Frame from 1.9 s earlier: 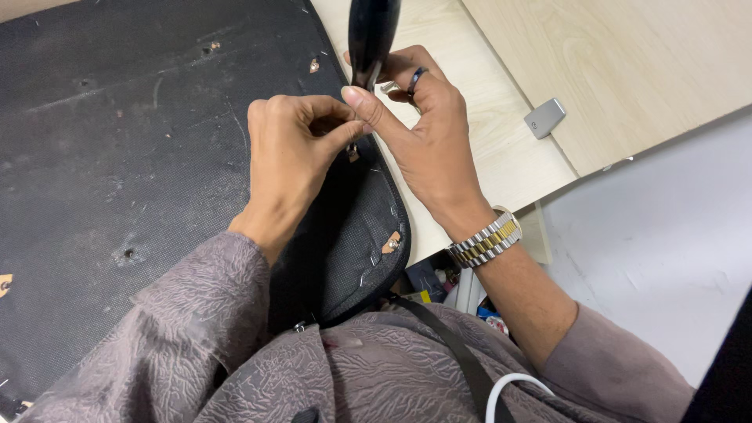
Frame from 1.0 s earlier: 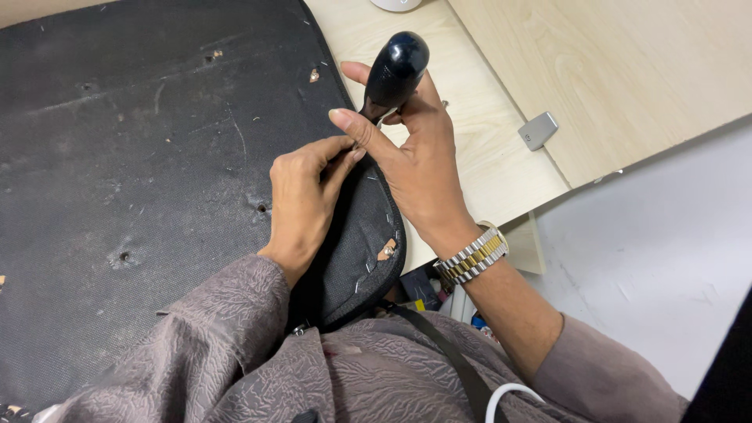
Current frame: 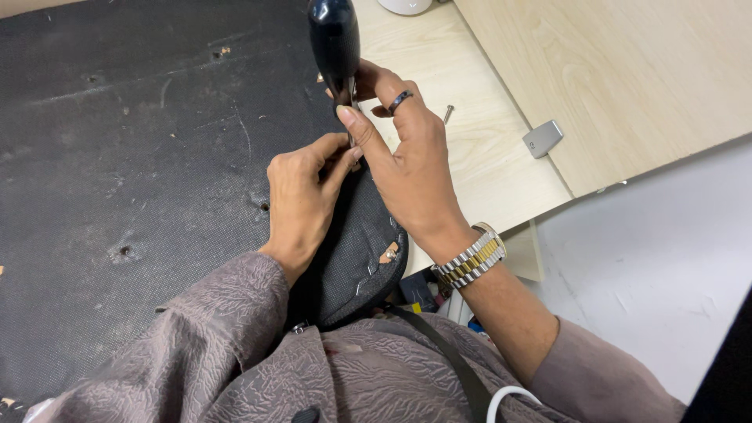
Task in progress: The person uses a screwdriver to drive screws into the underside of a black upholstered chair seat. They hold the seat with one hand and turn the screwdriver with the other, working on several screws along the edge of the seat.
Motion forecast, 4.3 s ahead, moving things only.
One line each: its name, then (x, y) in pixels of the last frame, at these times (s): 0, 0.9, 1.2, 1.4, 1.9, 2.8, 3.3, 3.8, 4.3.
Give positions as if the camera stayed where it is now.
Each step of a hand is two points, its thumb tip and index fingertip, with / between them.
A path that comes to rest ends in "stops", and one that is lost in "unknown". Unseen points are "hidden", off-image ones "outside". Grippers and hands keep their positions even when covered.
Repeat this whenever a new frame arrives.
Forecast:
black-handled screwdriver: (340, 66) (352, 69) (358, 60) (368, 61) (359, 61) (365, 64) (353, 65) (364, 67) (361, 56)
left hand: (356, 150)/(350, 143) (354, 148)/(353, 135) (358, 149)/(357, 126) (357, 148)/(356, 136) stops
right hand: (340, 112)/(348, 68) (329, 117)/(349, 86) (344, 106)/(350, 66) (346, 102)/(354, 67) (352, 108)/(371, 53) (345, 101)/(353, 81) (338, 110)/(351, 91) (337, 107)/(351, 95) (343, 103)/(352, 81)

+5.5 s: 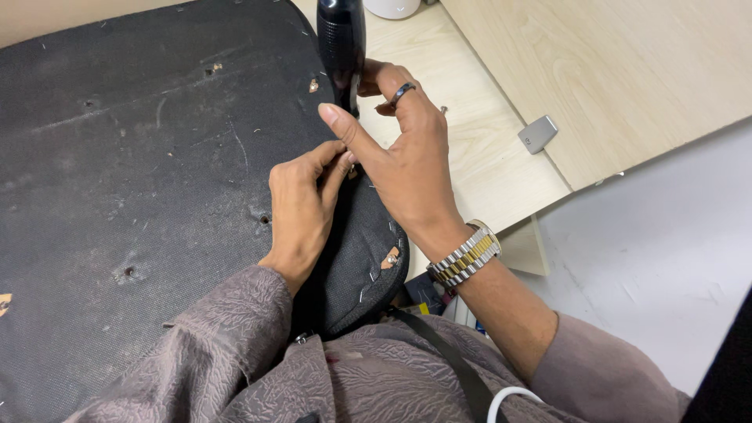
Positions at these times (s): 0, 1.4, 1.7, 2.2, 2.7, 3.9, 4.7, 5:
black-handled screwdriver: (343, 63) (358, 64) (357, 60) (341, 57) (363, 59) (358, 62) stops
left hand: (351, 152)/(350, 143) (356, 153)/(354, 144) (356, 155)/(351, 142) (354, 156)/(349, 124) (357, 154)/(353, 143) (358, 155)/(352, 145) (356, 159)/(355, 140) (357, 156)/(351, 145)
right hand: (324, 113)/(348, 75) (335, 96)/(351, 63) (333, 97)/(348, 66) (340, 101)/(353, 46) (340, 97)/(353, 87) (331, 100)/(352, 79) (333, 98)/(341, 71) (329, 103)/(344, 82)

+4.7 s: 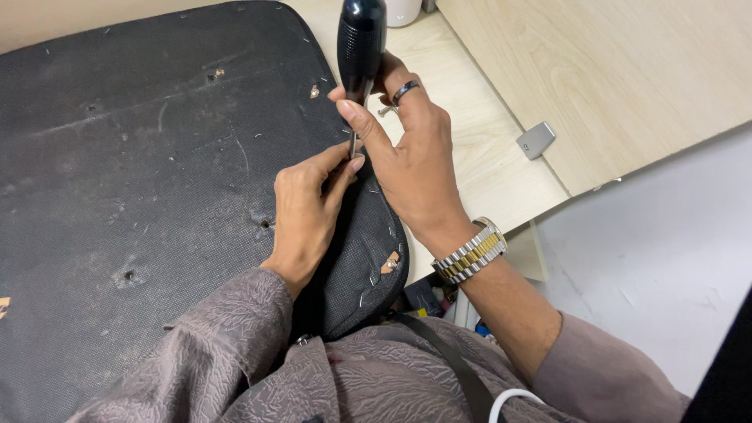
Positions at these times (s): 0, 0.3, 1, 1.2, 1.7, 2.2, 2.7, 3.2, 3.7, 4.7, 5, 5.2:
black-handled screwdriver: (358, 68) (359, 69) (357, 69) (350, 65) (363, 77) (347, 70) (344, 69) (357, 79) (361, 71) (337, 66) stops
right hand: (336, 103)/(344, 76) (333, 108)/(347, 87) (333, 108)/(352, 81) (335, 102)/(350, 51) (336, 114)/(352, 88) (324, 107)/(340, 85) (333, 105)/(347, 63) (328, 111)/(349, 100) (335, 107)/(344, 87) (331, 106)/(333, 81) (324, 110)/(344, 87) (327, 105)/(339, 84)

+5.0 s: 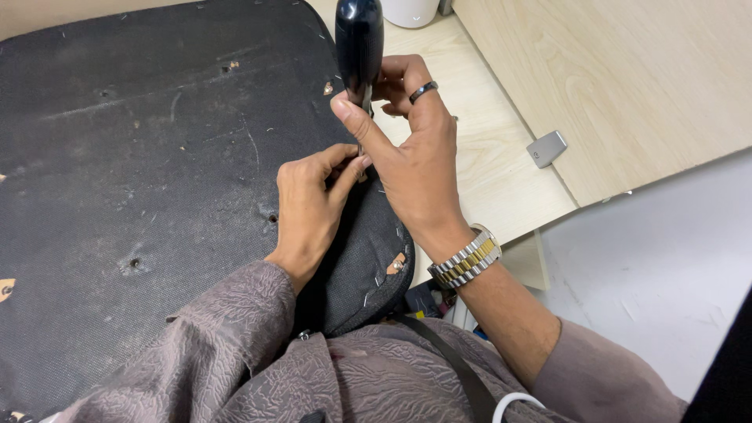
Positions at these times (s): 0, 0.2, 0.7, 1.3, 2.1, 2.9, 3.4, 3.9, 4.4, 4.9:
black-handled screwdriver: (360, 66) (357, 64) (357, 64) (355, 81) (356, 67) (359, 64) (360, 71) (361, 59) (371, 61) (352, 68)
right hand: (340, 105)/(360, 83) (343, 100)/(356, 80) (338, 103)/(361, 79) (329, 117)/(350, 91) (336, 110)/(360, 76) (338, 103)/(350, 86) (339, 112)/(358, 95) (337, 105)/(356, 70) (360, 93)/(361, 82) (338, 105)/(356, 84)

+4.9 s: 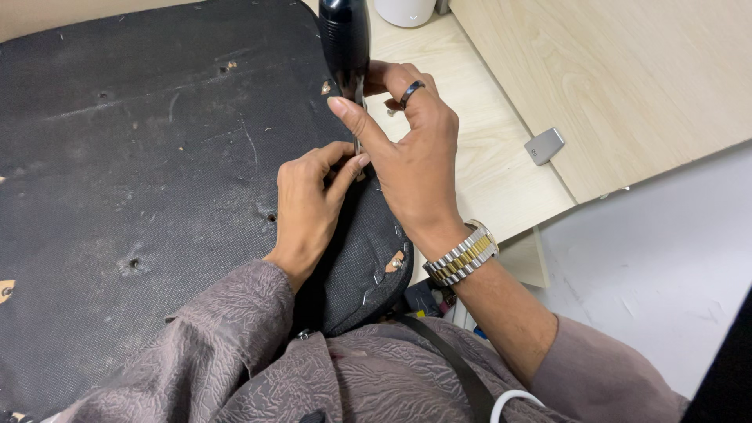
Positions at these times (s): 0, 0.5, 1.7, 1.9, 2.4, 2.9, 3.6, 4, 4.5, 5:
black-handled screwdriver: (348, 63) (380, 70) (355, 58) (349, 59) (350, 57) (362, 58) (365, 62) (359, 60) (362, 59) (357, 56)
right hand: (334, 102)/(353, 80) (333, 102)/(350, 72) (341, 97)/(354, 76) (344, 99)/(355, 61) (342, 97)/(352, 67) (344, 96)/(355, 85) (343, 111)/(349, 85) (335, 99)/(348, 77) (351, 95)/(358, 57) (353, 98)/(356, 61)

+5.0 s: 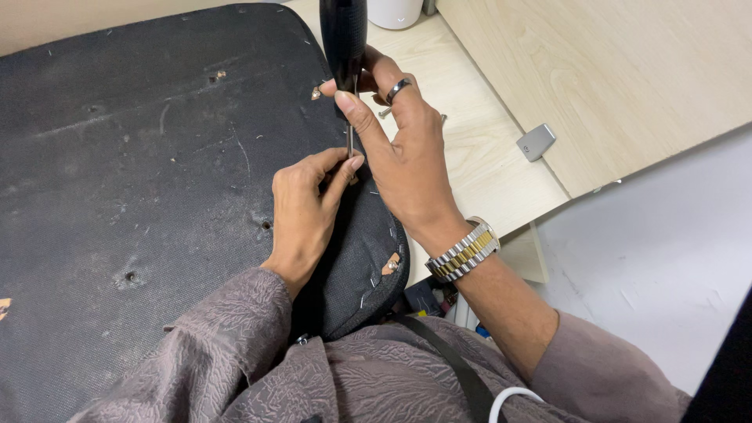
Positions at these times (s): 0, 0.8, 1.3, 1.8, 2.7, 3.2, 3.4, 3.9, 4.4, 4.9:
black-handled screwdriver: (345, 63) (360, 66) (351, 82) (375, 94) (398, 87) (398, 91) (407, 90) (431, 108) (366, 164) (379, 171)
silver screw: (354, 177) (353, 179) (353, 179) (353, 179) (349, 174) (341, 168) (341, 168) (332, 164) (346, 173) (355, 179)
left hand: (357, 161)/(354, 154) (362, 163)/(357, 159) (358, 155)/(355, 144) (367, 151)/(347, 148) (353, 182)/(351, 161) (351, 169)/(341, 156) (351, 168)/(341, 156) (327, 145)/(330, 141) (342, 158)/(341, 153) (347, 165)/(348, 162)
right hand: (343, 104)/(345, 68) (336, 101)/(347, 86) (346, 118)/(339, 100) (342, 117)/(339, 105) (364, 100)/(364, 92) (369, 103)/(366, 99) (377, 102)/(373, 96) (405, 106)/(403, 117) (351, 182)/(354, 179) (361, 187)/(366, 177)

